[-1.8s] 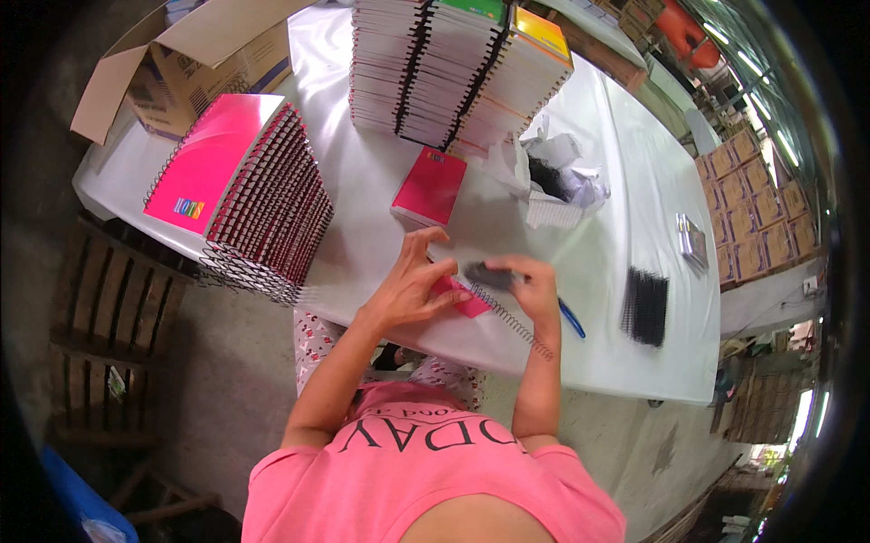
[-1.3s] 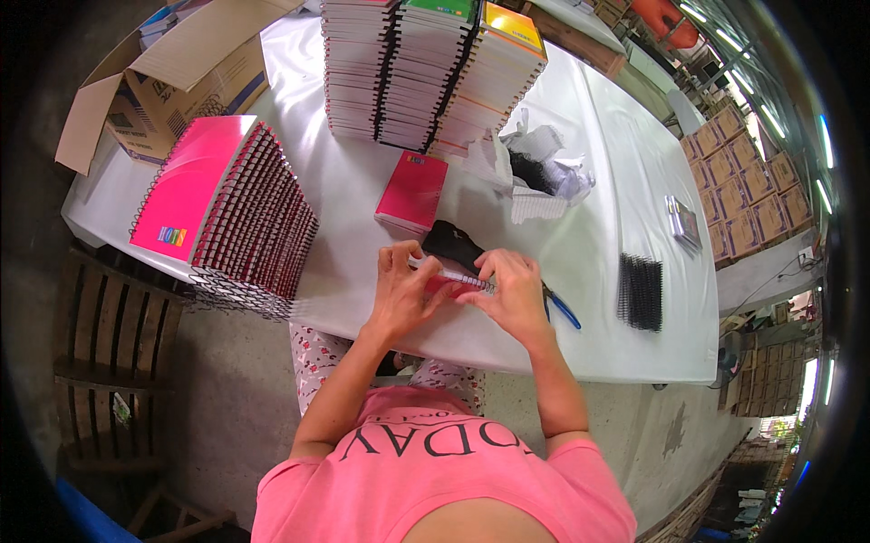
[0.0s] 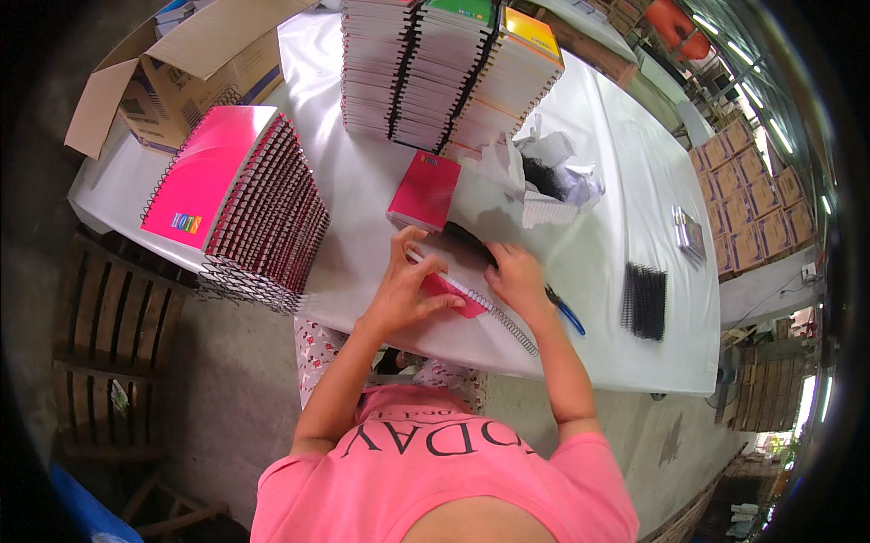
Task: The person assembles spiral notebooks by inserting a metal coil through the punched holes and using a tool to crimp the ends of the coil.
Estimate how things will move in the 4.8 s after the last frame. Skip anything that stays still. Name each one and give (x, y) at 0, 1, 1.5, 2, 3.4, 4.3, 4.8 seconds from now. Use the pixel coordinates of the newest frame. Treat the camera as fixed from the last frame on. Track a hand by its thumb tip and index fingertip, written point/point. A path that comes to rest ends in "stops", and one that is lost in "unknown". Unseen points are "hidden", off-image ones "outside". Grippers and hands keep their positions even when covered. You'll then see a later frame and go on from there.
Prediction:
black rubber pad: (469, 242) (495, 243) (483, 237) (483, 237) (499, 285) (441, 276) (515, 228)
black spiral coil: (492, 311) (475, 280) (464, 278) (467, 277) (488, 309) (476, 305) (469, 283)
left hand: (460, 304)/(440, 274) (456, 291)/(436, 269) (458, 290)/(442, 268) (452, 288)/(444, 264) (449, 301)/(430, 269) (452, 299)/(419, 257) (442, 273)/(432, 263)
right hand: (486, 266)/(492, 250) (510, 272)/(510, 250) (474, 276)/(475, 274) (465, 285)/(474, 274) (479, 294)/(470, 280) (459, 277)/(447, 260) (538, 319)/(561, 299)

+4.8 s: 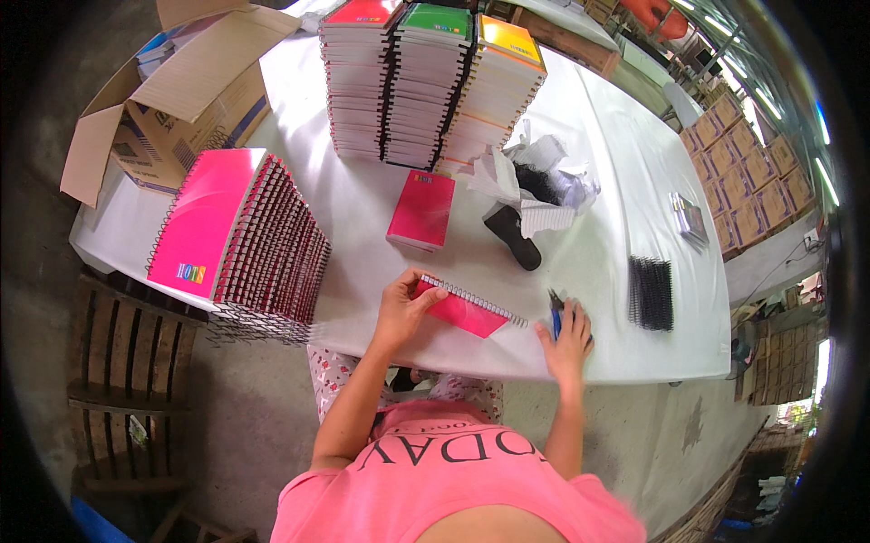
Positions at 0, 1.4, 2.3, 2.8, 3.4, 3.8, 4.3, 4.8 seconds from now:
pink notebook: (459, 310) (463, 255) (427, 308) (191, 90) (198, 218) stops
pink notebook: (421, 208) (421, 208) (421, 208) (421, 208) (421, 208) (426, 206) (438, 196) (433, 299)
blue-handled pliers: (557, 314) (472, 328) (561, 315) stops
black spiral coil: (473, 299) (468, 256) (422, 275) (312, 257) (229, 243) (233, 221) stops
left hand: (446, 290)/(435, 281) (429, 287)/(439, 263) (309, 333)/(289, 301) (126, 279)/(142, 220) (134, 273)/(169, 212) (152, 505)/(101, 439) (463, 276)/(464, 244) (469, 316)/(460, 283)
right hand: (547, 324)/(567, 301) (457, 338)/(464, 306) (481, 283)/(511, 201) (175, 58)/(160, 27) (238, 164)/(251, 123) (427, 210)/(460, 190) (444, 222)/(463, 201) (541, 297)/(553, 269)

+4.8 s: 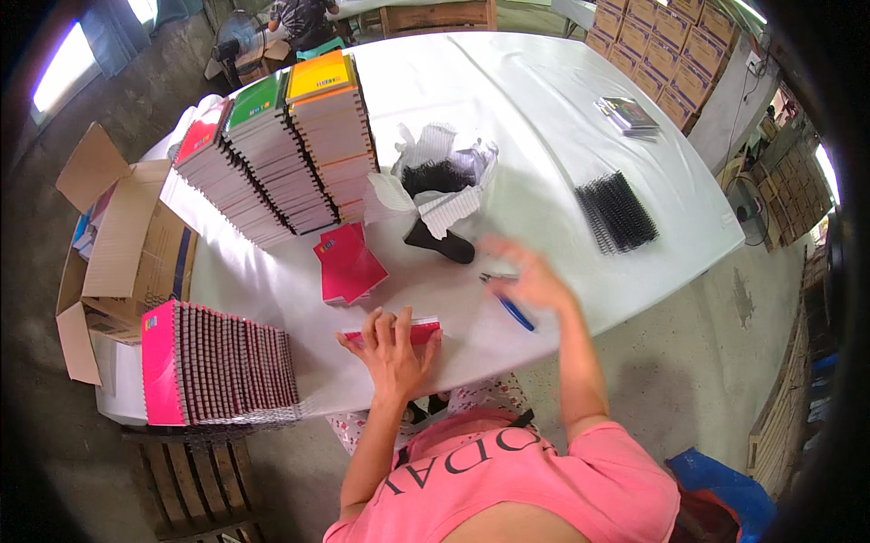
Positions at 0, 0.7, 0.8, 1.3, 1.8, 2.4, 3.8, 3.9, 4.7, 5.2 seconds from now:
black rubber pad: (439, 242) (439, 242) (439, 242) (439, 242) (439, 242) (439, 242) (447, 314) (433, 331) (400, 333) (426, 249)
black spiral coil: hidden (577, 218) (575, 222) (508, 233) (458, 316) (460, 322) (456, 340) (470, 342) (453, 337) (417, 331)
left hand: (433, 334)/(407, 311) (436, 329)/(408, 327) (436, 329)/(408, 328) (434, 328)/(405, 327) (436, 332)/(412, 325) (434, 340)/(405, 327) (426, 348)/(389, 331) (425, 347)/(389, 329) (415, 338)/(358, 318) (397, 330)/(362, 321)
right hand: (499, 282)/(497, 249) (586, 211)/(582, 199) (577, 208)/(578, 199) (502, 242)/(498, 229) (451, 325)/(439, 315) (444, 329)/(436, 316) (439, 316)/(423, 308) (437, 317)/(421, 308) (417, 312)/(390, 313) (464, 254)/(439, 241)

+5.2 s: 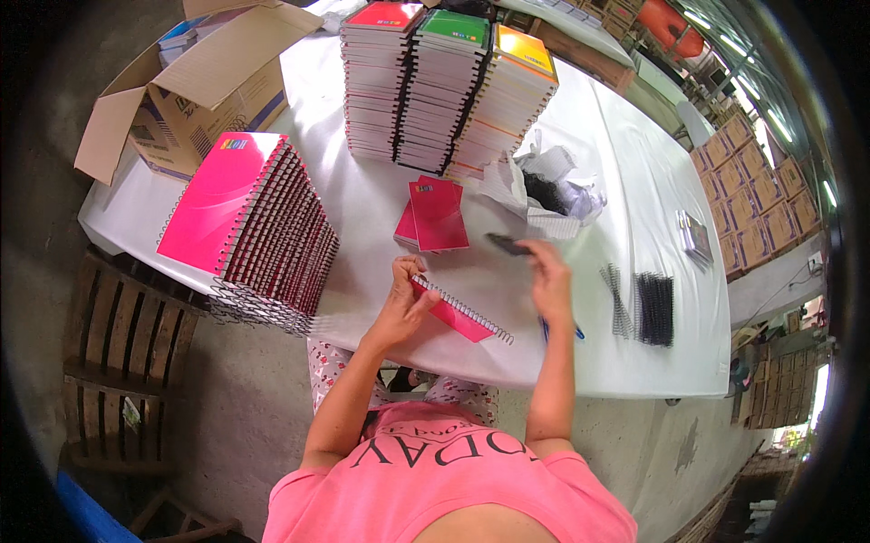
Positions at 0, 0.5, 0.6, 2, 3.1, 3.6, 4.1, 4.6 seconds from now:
pink notebook: (453, 312) (469, 278) (474, 276) (484, 273) (216, 197) stops
pink notebook: (438, 214) (438, 214) (438, 214) (438, 214) (438, 214) (438, 214) (451, 213) (441, 296)
black rubber pad: (508, 244) (561, 266) stops
blue-handled pliers: (563, 327) (546, 319) (544, 316) (570, 332) stops
black spiral coil: (465, 310) (477, 274) (481, 271) (480, 239) (184, 184) stops
left hand: (448, 299)/(418, 273) (455, 284)/(450, 268) (458, 283)/(454, 265) (401, 266)/(397, 243) (143, 233)/(187, 186) (135, 249)/(175, 187) (358, 511)/(335, 492) (463, 304)/(457, 283)
right hand: (535, 268)/(523, 244) (537, 334)/(551, 312) (534, 331)/(544, 308) (538, 321)/(554, 287) (262, 132)/(260, 123) (270, 132)/(266, 121) (457, 236)/(479, 229) (522, 299)/(532, 272)

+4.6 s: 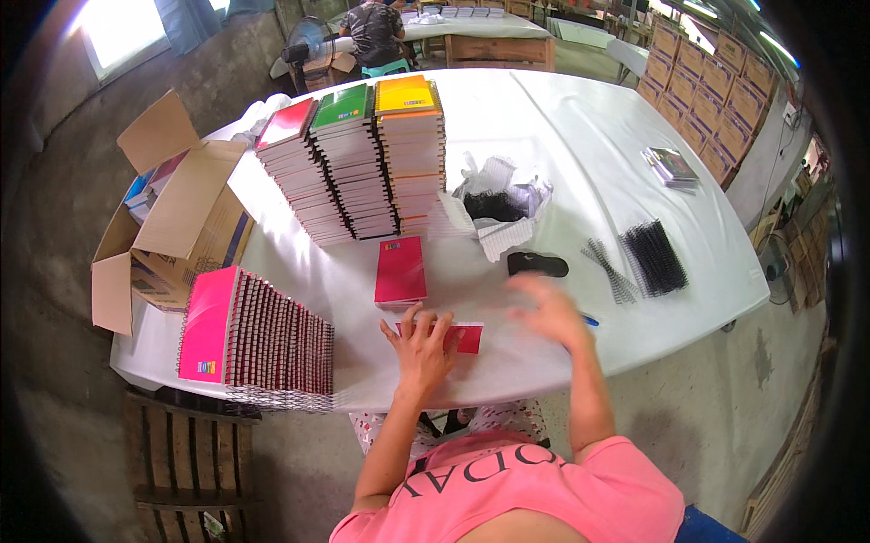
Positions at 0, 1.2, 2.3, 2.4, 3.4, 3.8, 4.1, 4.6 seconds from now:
pink notebook: (440, 338) (436, 338) (439, 340) (440, 339) (437, 347) (446, 357) stops
black rubber pad: (537, 265) (537, 265) (532, 264) (535, 262) (488, 333) (496, 345) stops
black spiral coil: (609, 271) (500, 324) (496, 335) (506, 338) (512, 355) (534, 376) (536, 373) (541, 368)
left hand: (460, 337)/(447, 322) (474, 339)/(450, 332) (473, 344)/(441, 335) (475, 344)/(442, 333) (465, 352)/(441, 343) (472, 362)/(446, 354) (473, 360)/(443, 351) (474, 362)/(440, 347)
right hand: (511, 312)/(511, 284) (495, 325)/(490, 318) (553, 277)/(542, 258) (559, 272)/(548, 259) (492, 332)/(478, 328) (507, 340)/(487, 340) (506, 335)/(491, 334) (511, 341)/(489, 338)

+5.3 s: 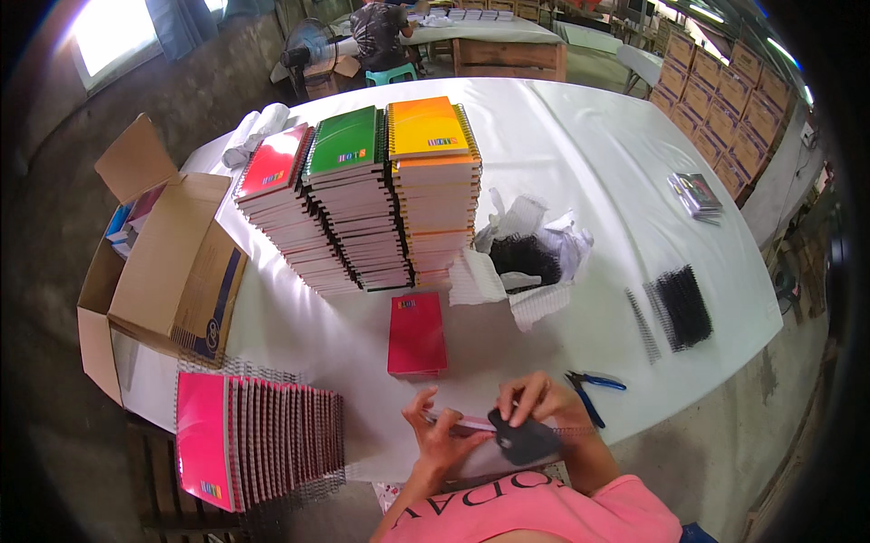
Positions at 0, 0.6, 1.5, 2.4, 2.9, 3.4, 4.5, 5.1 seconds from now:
pink notebook: (461, 425) (463, 405) (468, 409) (480, 417) (482, 414) (477, 402) (476, 414) (476, 412)
black rubber pad: (525, 438) (490, 397) (527, 409) (518, 407) (531, 418) (517, 376) (521, 407) (523, 408)
black spiral coil: (568, 432) (535, 406) (529, 425) (546, 428) (549, 433) (495, 395) (533, 424) (540, 421)
left hand: (489, 431)/(457, 419) (489, 414)/(455, 396) (493, 418)/(461, 395) (497, 420)/(472, 402) (501, 422)/(469, 401) (490, 405)/(466, 392) (488, 420)/(460, 399) (483, 420)/(462, 402)
right hand: (529, 425)/(511, 417) (502, 396)/(494, 392) (516, 414)/(514, 403) (522, 404)/(517, 399) (524, 412)/(519, 408) (507, 412)/(525, 383) (520, 412)/(516, 403) (521, 411)/(515, 404)

